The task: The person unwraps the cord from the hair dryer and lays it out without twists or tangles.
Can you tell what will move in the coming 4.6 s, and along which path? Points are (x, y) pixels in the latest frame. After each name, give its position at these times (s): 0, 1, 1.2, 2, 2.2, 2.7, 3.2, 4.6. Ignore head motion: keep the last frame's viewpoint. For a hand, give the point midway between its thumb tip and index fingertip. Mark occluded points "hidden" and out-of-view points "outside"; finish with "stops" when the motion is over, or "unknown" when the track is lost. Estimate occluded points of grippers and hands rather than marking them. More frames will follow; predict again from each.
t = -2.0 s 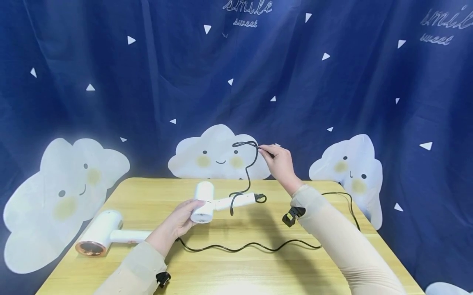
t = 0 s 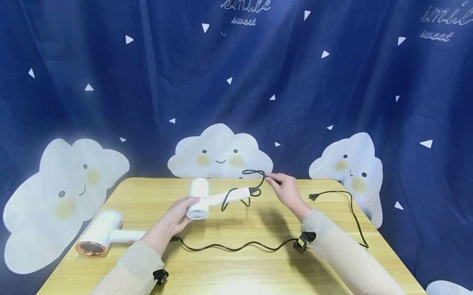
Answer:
small white hair dryer: (205, 201) (199, 198) (198, 198) (193, 197) (192, 197) (189, 197) stops
black power cord of the small hair dryer: (254, 185) (249, 196) (249, 198) (250, 205) (251, 206) (254, 209) (259, 214) (262, 213)
left hand: (198, 199) (191, 198) (189, 198) (184, 196) (182, 196) (181, 197) stops
right hand: (265, 178) (269, 190) (270, 194) (280, 204) (282, 206) (289, 210) (294, 214) (306, 218)

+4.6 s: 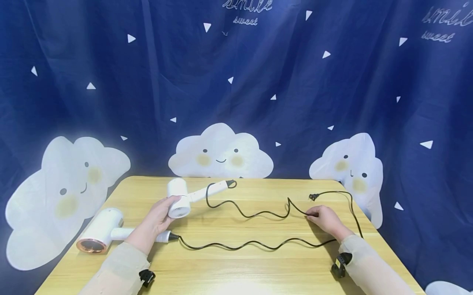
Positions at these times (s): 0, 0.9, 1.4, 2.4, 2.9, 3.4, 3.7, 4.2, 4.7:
right hand: (306, 218) (307, 220) (306, 220) (304, 222) (303, 223) (303, 223) (302, 221) (299, 217) (290, 213)

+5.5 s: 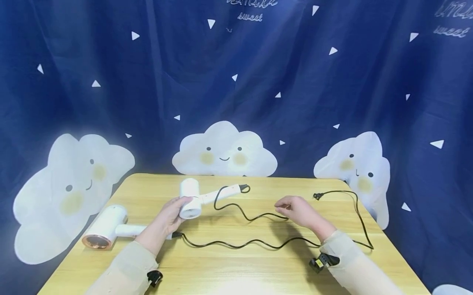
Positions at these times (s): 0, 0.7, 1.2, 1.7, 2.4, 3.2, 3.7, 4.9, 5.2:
black power cord of the small hair dryer: (265, 214) (265, 214) (265, 214) (265, 214) (245, 220) (251, 218) (256, 213) (260, 200) (260, 205)
right hand: (275, 209) (258, 207) (249, 206) (239, 206) (235, 209) (243, 206) (251, 194) (254, 175) (253, 181)

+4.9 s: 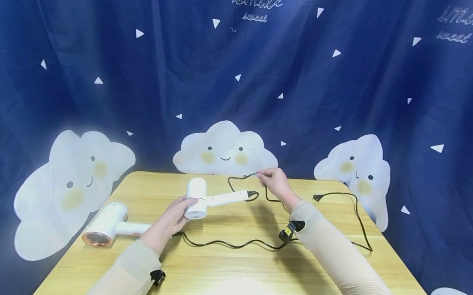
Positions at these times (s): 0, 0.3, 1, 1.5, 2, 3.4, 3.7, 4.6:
small white hair dryer: (204, 201) (204, 200) (202, 196) (197, 193) (189, 192) stops
black power cord of the small hair dryer: (268, 199) (267, 204) (269, 214) (271, 218) (273, 221) stops
left hand: (195, 199) (195, 198) (191, 194) (186, 192) (179, 192) stops
right hand: (256, 175) (254, 181) (253, 194) (254, 198) (258, 200) (262, 205) stops

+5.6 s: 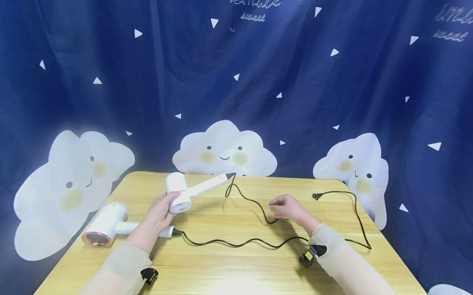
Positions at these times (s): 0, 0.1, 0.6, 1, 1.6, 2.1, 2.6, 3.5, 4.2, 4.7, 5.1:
small white hair dryer: (186, 193) (186, 192) (186, 192) (186, 193) (186, 193) (188, 193) (186, 194) (180, 191) (172, 190) (165, 191) (160, 190)
black power cord of the small hair dryer: (268, 221) (268, 221) (268, 221) (268, 221) (268, 221) (269, 222) (269, 221) (273, 214) (281, 198) (283, 201) (283, 202)
left hand: (177, 192) (177, 191) (177, 192) (178, 192) (177, 193) (178, 193) (177, 193) (172, 191) (164, 188) (158, 190) (152, 190)
right hand: (269, 208) (270, 207) (280, 207) (288, 206) (300, 213) (305, 220) (306, 220) (321, 202) (344, 182) (352, 181) (356, 183)

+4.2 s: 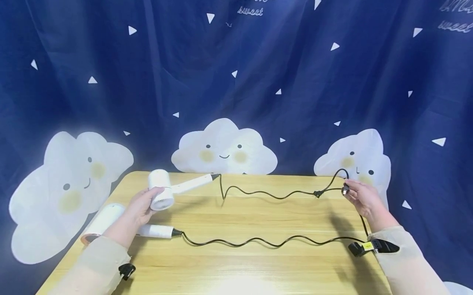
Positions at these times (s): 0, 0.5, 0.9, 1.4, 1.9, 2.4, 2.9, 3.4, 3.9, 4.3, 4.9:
small white hair dryer: (170, 190) (163, 191) (158, 191) (153, 192) (153, 195) (155, 197) (157, 199) stops
black power cord of the small hair dryer: (281, 197) (283, 200) (283, 201) (282, 203) (280, 207) stops
left hand: (162, 189) (156, 191) (150, 191) (145, 192) (143, 193) (146, 196) stops
right hand: (345, 181) (353, 179) (358, 181) (367, 185) (354, 190) (337, 193) (328, 197) (324, 202) (324, 205) stops

